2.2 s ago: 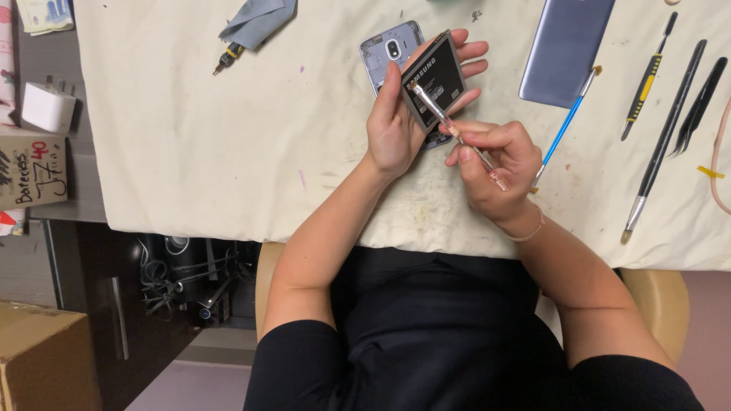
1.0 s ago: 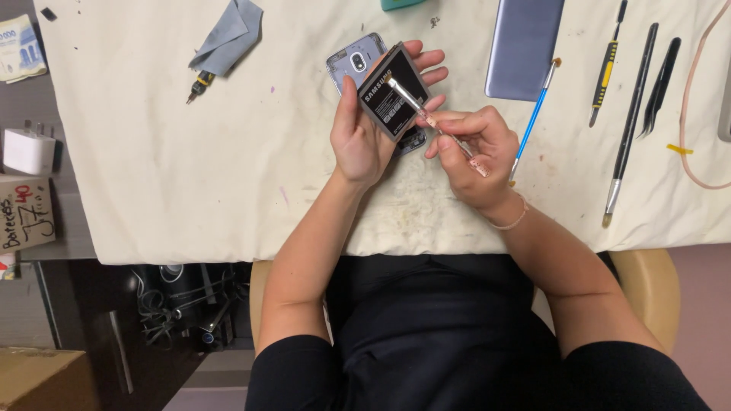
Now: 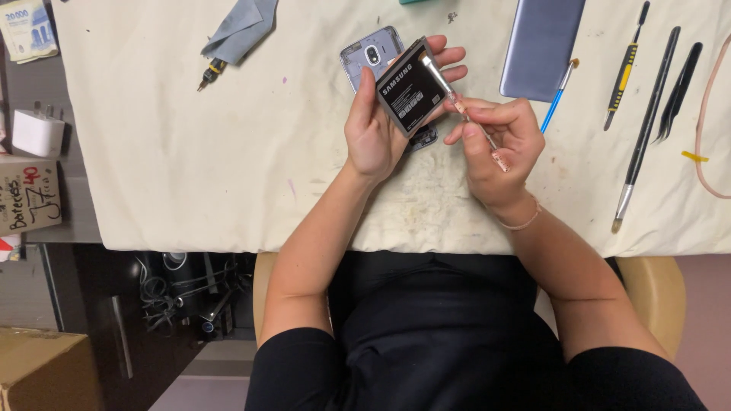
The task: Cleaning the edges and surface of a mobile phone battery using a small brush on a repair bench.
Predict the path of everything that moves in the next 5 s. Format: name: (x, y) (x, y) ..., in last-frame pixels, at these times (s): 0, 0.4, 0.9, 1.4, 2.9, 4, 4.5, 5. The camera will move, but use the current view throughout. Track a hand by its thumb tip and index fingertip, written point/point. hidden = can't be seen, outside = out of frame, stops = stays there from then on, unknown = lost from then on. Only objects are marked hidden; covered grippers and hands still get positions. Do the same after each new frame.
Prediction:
small brush with clear pink glitter handle: (465, 114) (459, 120) (454, 124) (445, 136) (453, 126) (471, 110) (478, 107) (472, 111)
left hand: (365, 68)/(439, 42) (369, 68)/(441, 41) (369, 68)/(441, 43) (373, 69)/(439, 41) (374, 69)/(442, 43) (374, 70)/(444, 45) (376, 71)/(447, 49) (381, 71)/(450, 49)
right hand: (471, 123)/(478, 120) (463, 132)/(469, 126) (456, 137)/(462, 130) (450, 145)/(456, 142) (459, 135)/(468, 132) (476, 121)/(483, 118) (485, 115)/(493, 115) (480, 122)/(487, 119)

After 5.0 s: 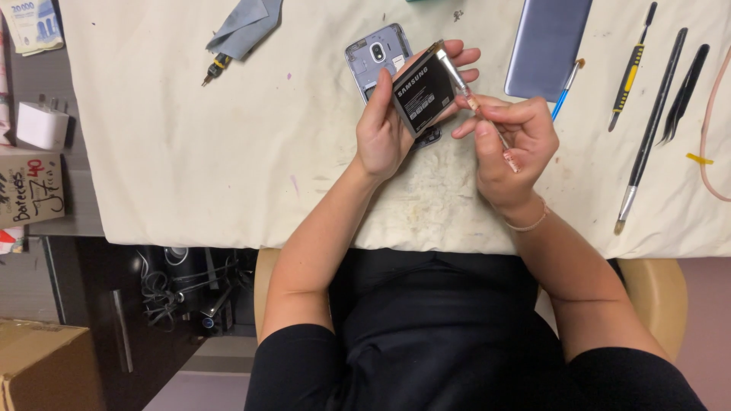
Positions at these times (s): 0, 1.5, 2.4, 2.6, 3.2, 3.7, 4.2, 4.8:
black Samsung phone battery: (424, 90) (428, 88) (427, 86) (429, 87) (431, 87) (425, 87) (420, 66) (473, 48)
small brush with clear pink glitter handle: (476, 110) (454, 133) (448, 140) (443, 141) (449, 137) (453, 136) (518, 103) (563, 63)
left hand: (385, 69)/(455, 47) (384, 66)/(456, 43) (385, 64)/(456, 43) (385, 65)/(455, 44) (386, 65)/(456, 43) (366, 62)/(450, 37) (427, 68)/(433, 48) (481, 55)/(491, 29)
right hand: (484, 120)/(491, 118) (460, 144)/(466, 141) (451, 151)/(457, 146) (448, 153)/(454, 150) (452, 150)/(457, 141) (462, 152)/(465, 134) (506, 96)/(525, 94) (542, 51)/(548, 46)

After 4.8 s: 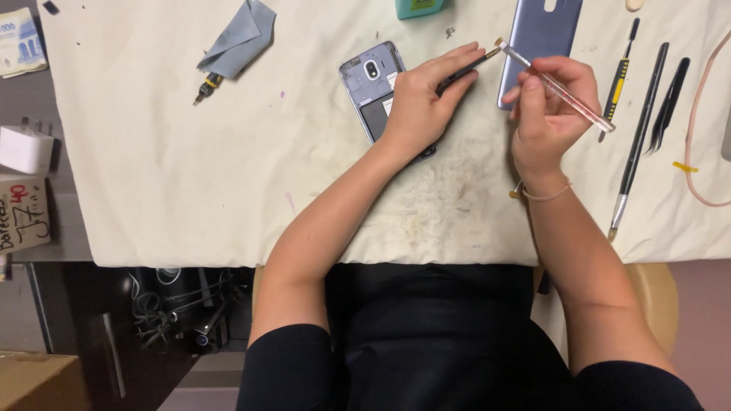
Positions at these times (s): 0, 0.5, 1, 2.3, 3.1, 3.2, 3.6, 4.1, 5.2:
black Samsung phone battery: (466, 70) (460, 77) (461, 80) stops
small brush with clear pink glitter handle: (555, 86) (544, 99) (530, 110) (489, 143) (496, 139) (502, 135) (515, 124) (526, 117) (538, 110)
left hand: (474, 76)/(484, 52) (462, 87)/(477, 53) (461, 88)/(477, 55) (464, 91)/(478, 60) (450, 96)/(477, 57) (444, 98)/(478, 57) (460, 90)/(478, 52) stops
right hand: (535, 74)/(540, 69) (527, 87)/(532, 82) (510, 98)/(517, 94) (473, 129)/(477, 127) (479, 125)/(483, 122) (484, 123)/(486, 119) (496, 112)/(501, 109) (509, 105)/(510, 101) (521, 94)/(526, 95)

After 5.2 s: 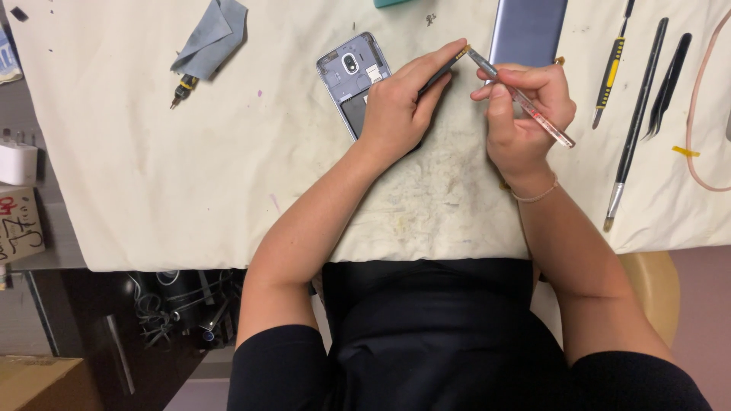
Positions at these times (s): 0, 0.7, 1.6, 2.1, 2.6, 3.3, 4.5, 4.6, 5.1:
small brush with clear pink glitter handle: (520, 97) (499, 108) (478, 127) (472, 135) (480, 126) (497, 115) (513, 100) (515, 98) (521, 94)
left hand: (443, 77)/(462, 45) (444, 76)/(456, 45) (428, 90)/(453, 44) (443, 78)/(452, 43) (426, 90)/(451, 43) (442, 77)/(457, 46) stops
right hand: (500, 80)/(506, 81) (480, 94)/(485, 89) (460, 113)/(466, 112) (454, 120)/(457, 117) (462, 111)/(468, 110) (475, 99)/(483, 98) (495, 83)/(500, 80) (496, 83)/(501, 80) (502, 78)/(507, 78)

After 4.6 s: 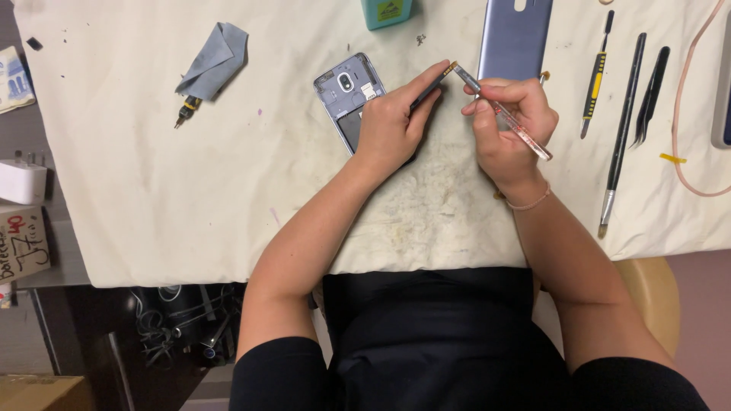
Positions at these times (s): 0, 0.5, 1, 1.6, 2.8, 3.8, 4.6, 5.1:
small brush with clear pink glitter handle: (501, 112) (507, 108) (495, 115) (492, 120) (461, 149) (464, 146) (481, 132) (500, 113)
right hand: (483, 98)/(488, 95) (489, 93)/(493, 93) (477, 103)/(482, 96) (474, 108)/(478, 102) (443, 136)/(447, 133) (446, 134)/(450, 131) (462, 119)/(469, 116) (481, 98)/(486, 95)

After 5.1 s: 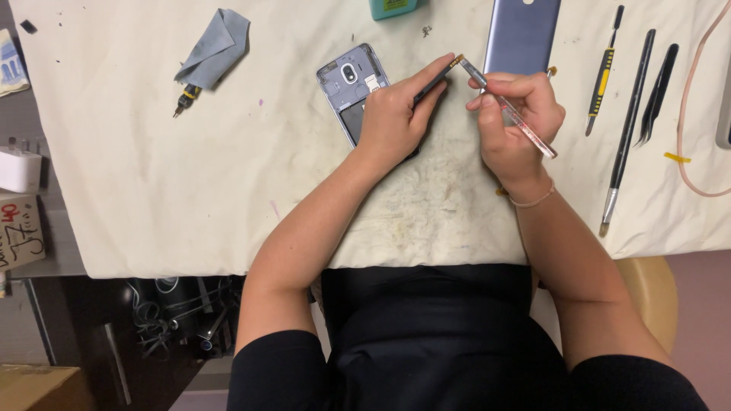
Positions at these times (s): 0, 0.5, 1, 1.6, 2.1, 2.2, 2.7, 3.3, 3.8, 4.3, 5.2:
black Samsung phone battery: (435, 80) (436, 80) (435, 84) (437, 82) (437, 82) (438, 81) (440, 83) (454, 66) (445, 77) (442, 68) (442, 68)
small brush with clear pink glitter handle: (507, 107) (509, 106) (505, 109) (511, 106) (513, 105) (511, 106) (518, 104) (536, 87) (520, 90) (523, 87) (513, 94)
left hand: (441, 86)/(451, 57) (440, 87)/(451, 58) (441, 88)/(454, 60) (440, 89)/(453, 59) (441, 89)/(454, 59) (442, 89)/(455, 58) (442, 81)/(460, 58) (434, 89)/(426, 79) (424, 94)/(444, 64) (431, 86)/(442, 51) (432, 85)/(445, 57)
right hand: (488, 91)/(493, 89) (487, 90)/(493, 90) (487, 95)/(491, 91) (491, 90)/(496, 90) (494, 89)/(498, 89) (492, 91)/(498, 91) (502, 89)/(509, 89) (518, 69)/(525, 68) (498, 72)/(505, 73) (502, 68)/(509, 70) (491, 76)/(498, 78)

